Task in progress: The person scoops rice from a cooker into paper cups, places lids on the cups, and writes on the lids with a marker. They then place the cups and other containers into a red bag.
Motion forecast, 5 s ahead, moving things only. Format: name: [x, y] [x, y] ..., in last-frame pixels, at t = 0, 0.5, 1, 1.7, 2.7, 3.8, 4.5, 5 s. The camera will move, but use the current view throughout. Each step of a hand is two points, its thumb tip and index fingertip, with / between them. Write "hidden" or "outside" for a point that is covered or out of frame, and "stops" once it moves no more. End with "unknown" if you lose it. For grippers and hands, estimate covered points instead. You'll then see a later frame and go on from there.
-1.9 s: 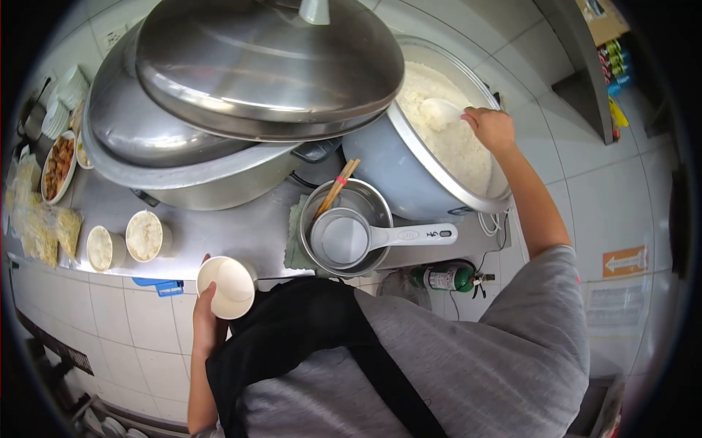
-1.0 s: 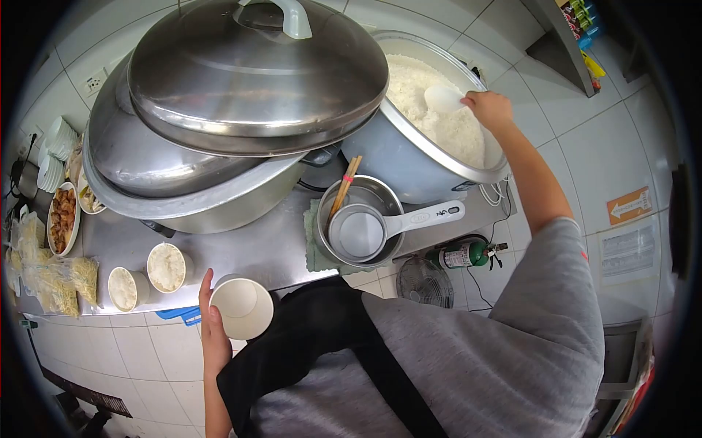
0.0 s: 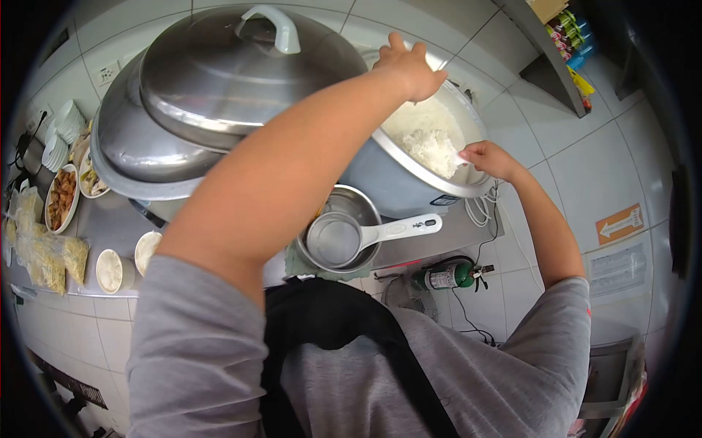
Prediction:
white paper cup: [415, 57] [440, 90] [450, 71] [440, 96] [450, 81] [446, 69] [445, 90] [455, 75]
white plastic rice paddle: [448, 157] [486, 87] [451, 170] [468, 85] [487, 77] [431, 159] [489, 87] [443, 171]
left hand: [444, 73]/[415, 48] [434, 60]/[410, 70] [443, 43]/[408, 50] [429, 67]/[412, 78] [435, 50]/[435, 68] [427, 36]/[427, 48] [428, 57]/[427, 70] [442, 49]/[412, 43]
right hand: [460, 154]/[466, 165] [505, 102]/[509, 107] [465, 168]/[475, 175] [489, 116]/[488, 107] [502, 114]/[498, 92] [443, 162]/[450, 168] [507, 127]/[504, 102] [456, 170]/[464, 176]

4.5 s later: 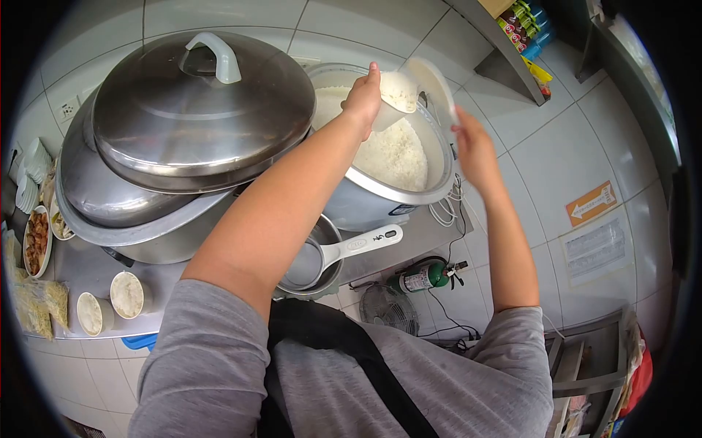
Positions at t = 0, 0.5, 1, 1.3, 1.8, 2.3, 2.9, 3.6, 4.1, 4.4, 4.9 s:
white paper cup: [393, 99] [400, 83] [398, 77] [394, 92] [395, 85] [376, 71] [398, 97] [397, 101] [400, 100] [401, 92] [391, 84]
white plastic rice paddle: [437, 91] [397, 180] [423, 126] [443, 83] [423, 115] [403, 147] [441, 83] [437, 92] [435, 92] [437, 97] [458, 104]
left hand: [372, 68]/[373, 81] [383, 58]/[356, 55] [385, 53]/[349, 46] [383, 63]/[357, 66] [391, 60]/[361, 55] [373, 48]/[342, 45] [385, 63]/[372, 68] [382, 72]/[367, 75] [388, 67]/[366, 72] [385, 61]/[358, 66] [373, 55]/[343, 63]
right hand: [458, 129]/[453, 104] [411, 178]/[420, 183] [441, 130]/[440, 145] [460, 118]/[458, 105] [405, 173]/[418, 172] [424, 148]/[429, 165] [466, 130]/[460, 98] [469, 135]/[465, 113] [462, 138]/[461, 114] [457, 150]/[460, 123] [474, 153]/[479, 128]

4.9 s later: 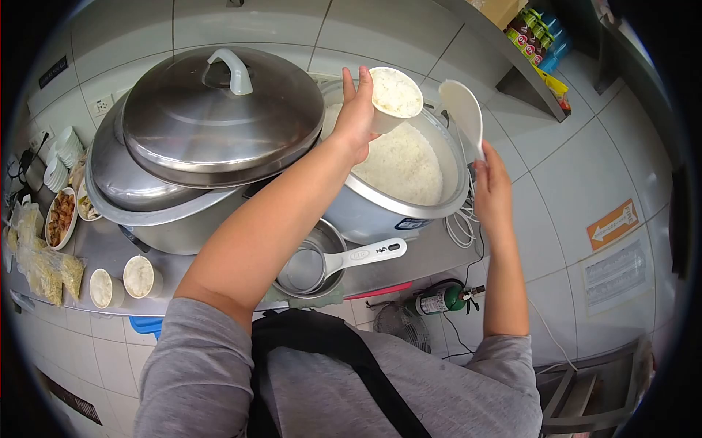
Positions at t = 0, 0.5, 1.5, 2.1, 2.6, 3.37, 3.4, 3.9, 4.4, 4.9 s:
white paper cup: [393, 96] [361, 146] [175, 298] [178, 291] [172, 286] stops
white paper cup: [139, 277] [139, 277] [139, 277] [139, 277] [139, 277] [139, 277] [139, 277] [133, 293] [140, 302] [137, 300]
white plastic rice paddle: [464, 116] [475, 92] [197, 270] [199, 285] [324, 259] stops
steel cooker lid with white handle: [223, 115] [223, 115] [223, 115] [223, 115] [223, 115] [377, 104] [385, 109] [392, 143] [397, 135] [320, 152]
left hand: [366, 67]/[346, 77] [285, 126]/[296, 125] [190, 316]/[158, 289] [194, 309]/[161, 283] [182, 311]/[151, 292] [158, 320]/[132, 305] [155, 314]/[128, 298] [151, 302]/[129, 292] [164, 315]/[134, 300] [151, 330]/[120, 290]
right hand: [477, 164]/[481, 138] [457, 163]/[463, 134] [220, 298]/[202, 279] [216, 318]/[201, 294] [283, 220]/[283, 208] [401, 66]/[396, 47] [414, 73]/[409, 54] [415, 107]/[413, 91] [414, 104]/[414, 89] [195, 309]/[200, 269]

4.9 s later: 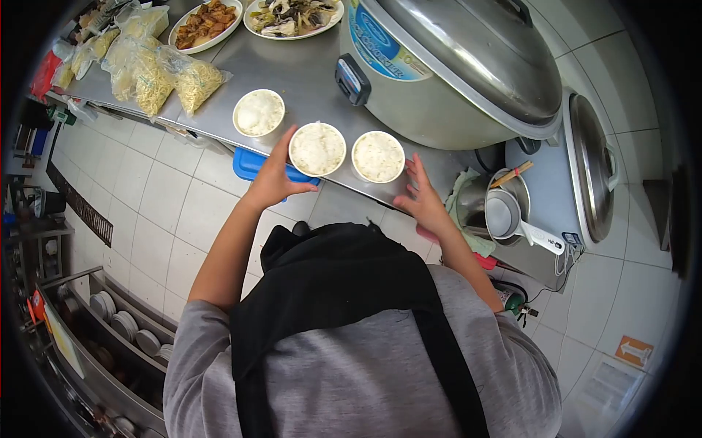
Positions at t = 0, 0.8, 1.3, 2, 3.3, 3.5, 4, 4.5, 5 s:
white paper cup: [377, 157] [342, 172] [188, 263] [90, 276] [74, 95] [83, 82] stops
white paper cup: [317, 149] [224, 181] [176, 169] [89, 224] [85, 81] [91, 78] stops
white paper cup: [259, 114] [259, 114] [259, 114] [165, 123] [94, 65] stops
white plastic bin: hidden hidden hidden hidden hidden hidden hidden [109, 106] [94, 110]
left hand: [317, 191]/[296, 127] [240, 204]/[203, 164] [164, 196]/[160, 167] [70, 241]/[77, 221] [68, 88]/[69, 81] [72, 91]/[69, 79] [66, 174]/[65, 180] [83, 210]/[86, 212] [86, 135]/[87, 134]
right hand: [393, 195]/[414, 158] [339, 214]/[345, 139] [235, 250]/[195, 218] [145, 145]/[138, 106] [59, 110]/[71, 89] [72, 97]/[75, 82] [127, 99]/[131, 102] [115, 108]/[116, 111] [103, 105]/[106, 97]

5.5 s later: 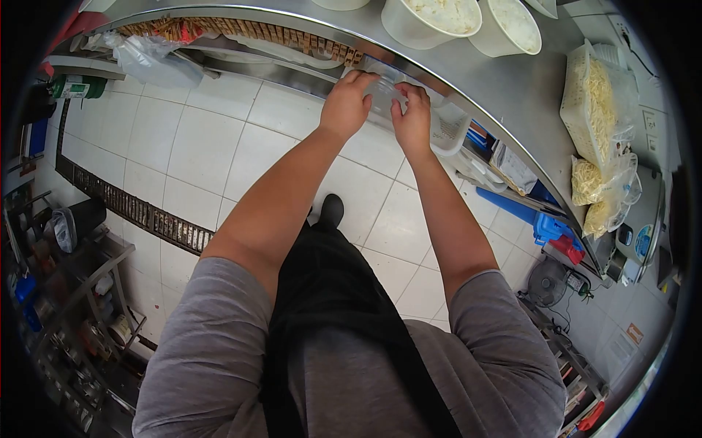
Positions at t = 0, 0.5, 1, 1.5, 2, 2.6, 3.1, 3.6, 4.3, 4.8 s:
white paper cup: [434, 18] [434, 18] [434, 18] [434, 18] [434, 18] [434, 18] [434, 18] [434, 18] [444, 5] [448, 6]
clear plastic cup lid: hidden hidden hidden hidden [378, 86] [342, 137] [367, 193] [496, 66] outside outside
clear plastic cup lid: hidden [381, 84] [318, 150] hidden hidden [307, 190] [328, 154] [366, 95] [389, 78] [413, 73]
left hand: [369, 97]/[377, 77] [361, 104]/[359, 94] [296, 126]/[306, 123] [367, 101]/[367, 100] [346, 110]/[349, 104] [303, 134]/[308, 125] [346, 218]/[385, 231] [401, 49]/outside [425, 33]/outside outside
right hand: [395, 101]/[398, 87] [402, 92]/[405, 84] [384, 103]/[389, 96] [391, 107]/[389, 105] [402, 82]/[395, 86] [383, 97]/[383, 93] [399, 155]/[376, 159] [495, 37]/[478, 21] outside outside

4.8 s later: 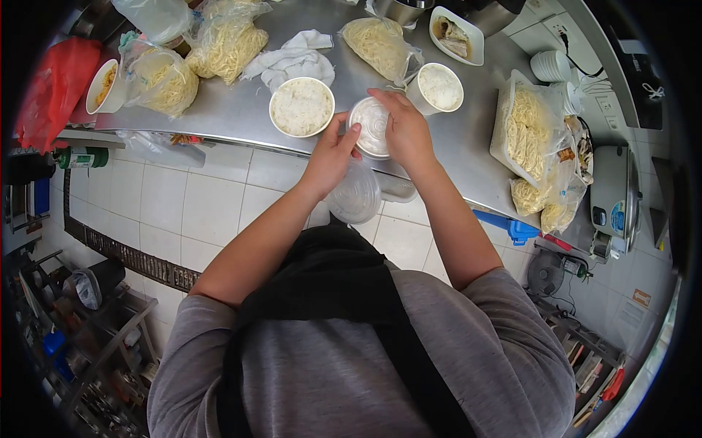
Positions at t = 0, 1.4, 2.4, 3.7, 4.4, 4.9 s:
white paper cup: [302, 107] [302, 107] [302, 107] [307, 107] [318, 100] [317, 106]
white paper cup: [438, 89] [438, 89] [438, 89] [426, 90] [427, 103] [436, 103]
clear plastic cup lid: [353, 193] [378, 255] [270, 181] [307, 105] [319, 95] [320, 105]
clear plastic cup lid: hidden [386, 244] [440, 82] [429, 75] [433, 97] [443, 101]
left hand: [359, 125]/[359, 117] [381, 228]/[383, 234] [237, 156]/[255, 153] [311, 74]/[297, 68] [339, 107]/[343, 80] [329, 131]/[349, 97]
right hand: [391, 112]/[375, 93] [387, 266]/[398, 241] [447, 60]/[450, 58] [416, 78]/[419, 55] [419, 95]/[421, 74] [425, 118]/[436, 83]

